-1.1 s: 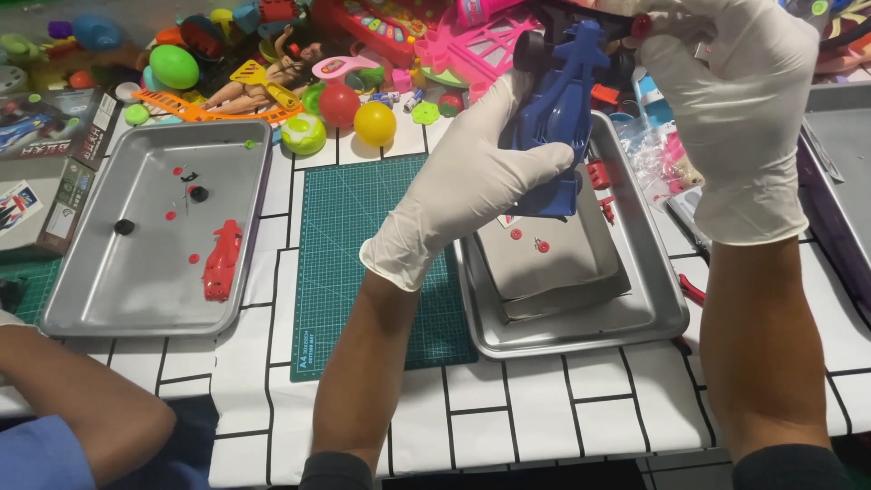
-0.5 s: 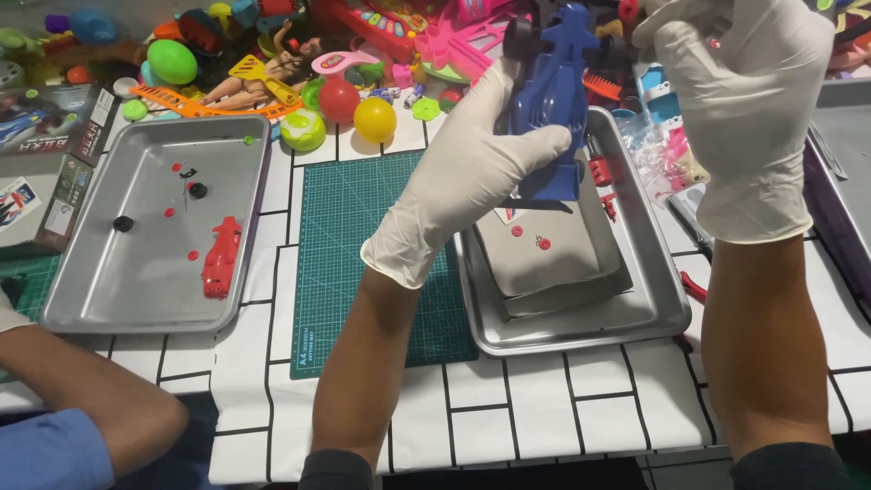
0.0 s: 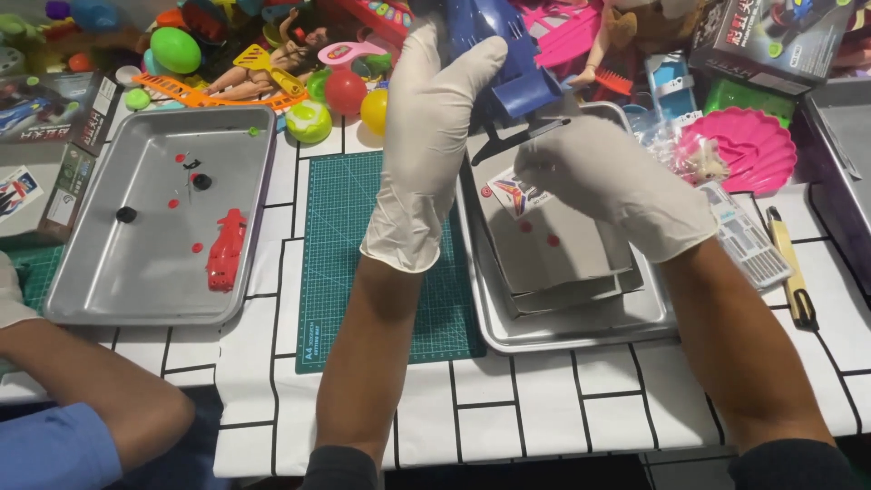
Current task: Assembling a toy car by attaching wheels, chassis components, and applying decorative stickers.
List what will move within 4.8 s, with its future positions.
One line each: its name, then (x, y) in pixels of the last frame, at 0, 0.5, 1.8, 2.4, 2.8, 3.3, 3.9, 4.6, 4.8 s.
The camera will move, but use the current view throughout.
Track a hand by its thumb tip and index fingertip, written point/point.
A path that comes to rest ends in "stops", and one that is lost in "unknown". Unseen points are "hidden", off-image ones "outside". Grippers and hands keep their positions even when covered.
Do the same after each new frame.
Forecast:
blue toy car: (498, 48) (504, 56) (505, 283) (512, 297) stops
left hand: (497, 42)/(486, 26) (505, 36)/(496, 13) (507, 293)/(502, 223) (514, 310)/(492, 213) stops
right hand: (532, 174)/(529, 173) (558, 229)/(555, 240) (532, 196)/(529, 188) (489, 227)/(484, 218) (491, 232)/(482, 219) (496, 227)/(487, 222) (504, 230)/(483, 233) (507, 226)/(483, 226) (502, 229)/(484, 226)

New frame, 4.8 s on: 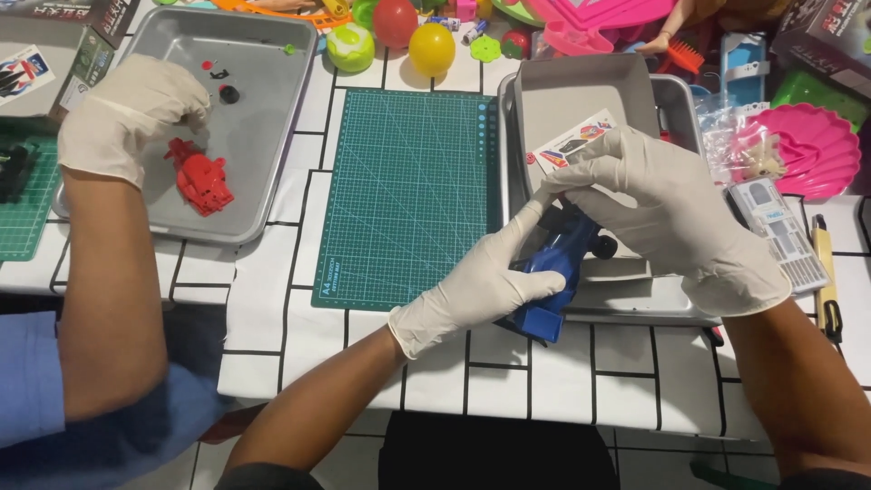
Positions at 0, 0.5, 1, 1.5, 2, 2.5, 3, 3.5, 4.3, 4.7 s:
blue toy car: (557, 264) (559, 266) (557, 263) (555, 267) (558, 267) (525, 209) (514, 199) (517, 203) (521, 223) (534, 245)
small red roller wheel: hidden hidden hidden hidden hidden (495, 137) (480, 127) (487, 130) (466, 176) (480, 205)
left hand: (558, 281)/(558, 173) (559, 282)/(560, 177) (559, 278)/(559, 177) (558, 281)/(558, 182) (560, 282)/(558, 181) (528, 222)/(497, 133) (525, 213)/(484, 126) (533, 219)/(492, 130) (546, 248)/(532, 169) (563, 265)/(558, 185)
right hand: (563, 190)/(549, 182) (569, 189)/(557, 181) (567, 189)/(553, 179) (567, 191)/(548, 181) (575, 198)/(553, 184) (632, 179)/(630, 178) (578, 210)/(600, 200) (571, 207)/(599, 199) (595, 157)/(597, 150) (586, 169)/(587, 167)

